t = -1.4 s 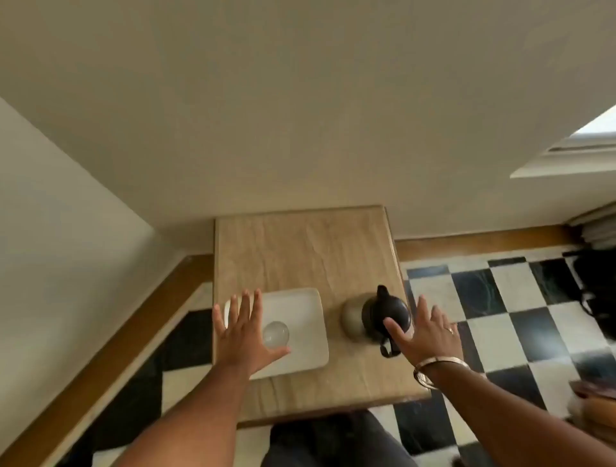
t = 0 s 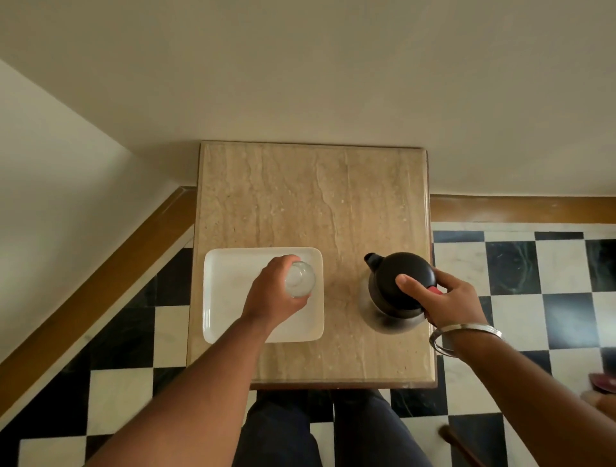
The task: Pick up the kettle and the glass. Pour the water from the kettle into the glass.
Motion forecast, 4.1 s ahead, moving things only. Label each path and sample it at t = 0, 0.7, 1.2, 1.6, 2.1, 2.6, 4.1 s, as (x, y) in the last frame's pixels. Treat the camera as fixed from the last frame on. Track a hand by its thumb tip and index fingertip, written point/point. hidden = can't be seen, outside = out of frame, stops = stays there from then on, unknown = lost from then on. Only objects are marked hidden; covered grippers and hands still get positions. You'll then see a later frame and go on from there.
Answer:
clear drinking glass: (298, 279) (311, 249) (426, 183) (539, 174) hidden hidden hidden
steel kettle with black lid: (397, 293) (494, 284) hidden hidden hidden hidden hidden
left hand: (309, 297)/(298, 261) (340, 286)/(305, 215) (478, 241)/(429, 58) (574, 231)/outside unknown
right hand: (403, 281)/(413, 267) (443, 257)/(445, 204) unknown

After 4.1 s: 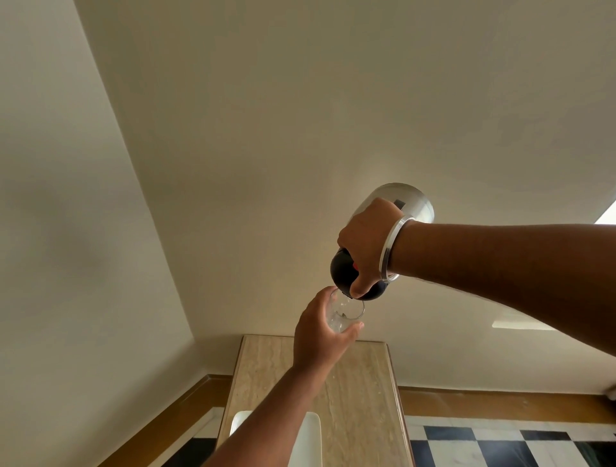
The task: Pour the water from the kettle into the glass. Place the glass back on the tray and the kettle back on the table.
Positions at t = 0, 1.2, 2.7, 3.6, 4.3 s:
clear drinking glass: (344, 310) (341, 309) (322, 366) (279, 446) (281, 445)
steel kettle with black lid: (383, 239) (386, 234) (381, 357) (367, 442) (354, 440)
left hand: (364, 322)/(336, 287) (361, 322)/(331, 287) (345, 376)/(314, 349) (293, 459)/(276, 430) (294, 462)/(276, 427)
right hand: (348, 289)/(363, 251) (350, 288)/(363, 249) (359, 315)/(379, 329) (386, 435)/(389, 451) (363, 435)/(380, 451)

